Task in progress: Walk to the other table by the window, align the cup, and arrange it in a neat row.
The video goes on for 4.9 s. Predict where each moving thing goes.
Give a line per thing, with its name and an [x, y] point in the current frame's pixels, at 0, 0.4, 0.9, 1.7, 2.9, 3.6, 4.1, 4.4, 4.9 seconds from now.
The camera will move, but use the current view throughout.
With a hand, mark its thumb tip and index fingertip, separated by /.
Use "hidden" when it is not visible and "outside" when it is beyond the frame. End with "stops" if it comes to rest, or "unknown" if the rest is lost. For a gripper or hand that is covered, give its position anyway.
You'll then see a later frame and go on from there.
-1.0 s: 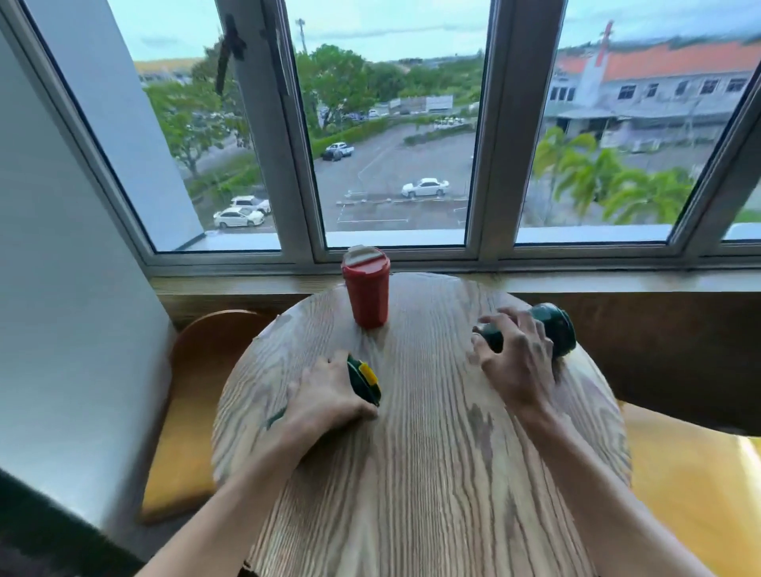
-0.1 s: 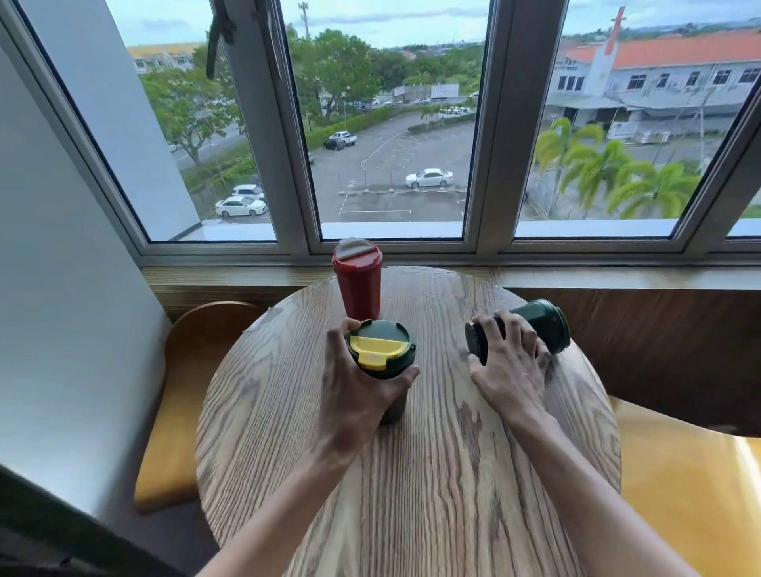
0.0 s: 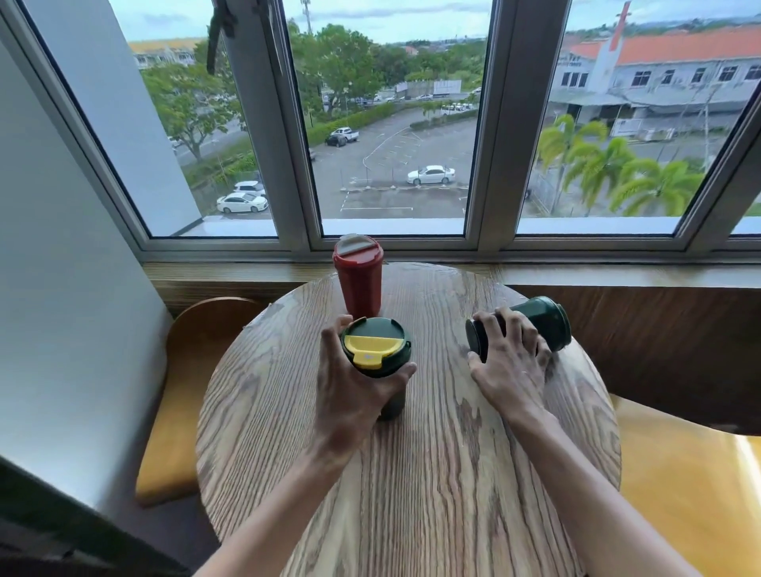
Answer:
dark green tumbler with yellow lid tab: [521, 330] [522, 329] [515, 330] [486, 334] [447, 359] stops
left hand: [416, 371]/[356, 319] [413, 377]/[360, 319] [406, 382]/[360, 320] [408, 383]/[360, 322] [392, 389]/[355, 321] [392, 390]/[354, 323] [393, 392]/[357, 321] [372, 362]/[353, 319] [395, 359]/[381, 336]
right hand: [470, 354]/[479, 318] [471, 354]/[480, 319] [518, 321]/[538, 290] [506, 356]/[508, 295] [440, 382]/[455, 325] [445, 390]/[457, 332] [442, 393]/[459, 332] [459, 328]/[450, 318] [365, 278]/[355, 244]

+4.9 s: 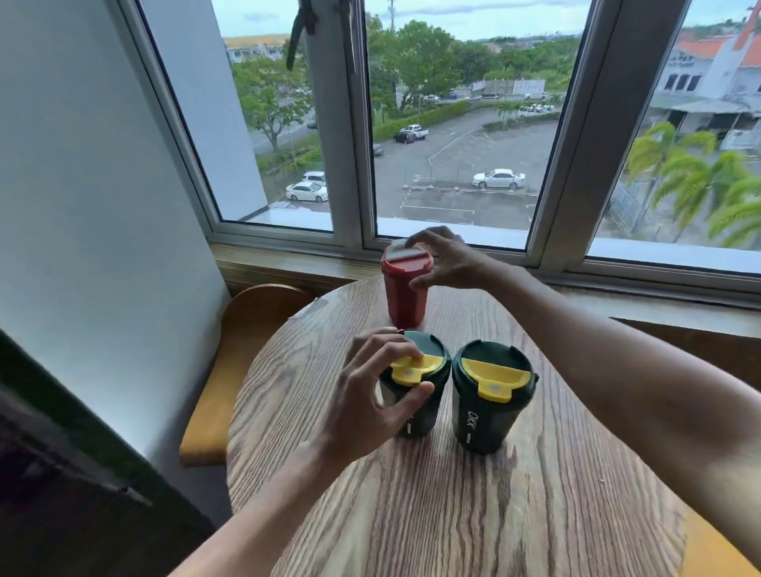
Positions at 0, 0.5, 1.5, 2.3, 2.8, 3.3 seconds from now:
red tumbler with grey lid: [407, 287] [412, 289] [449, 326] [454, 324] [458, 328] [457, 329]
right hand: [412, 288]/[407, 251] [402, 291]/[400, 252] [433, 304]/[441, 291] [448, 315]/[447, 309] [453, 317]/[456, 313] [449, 319]/[456, 316]

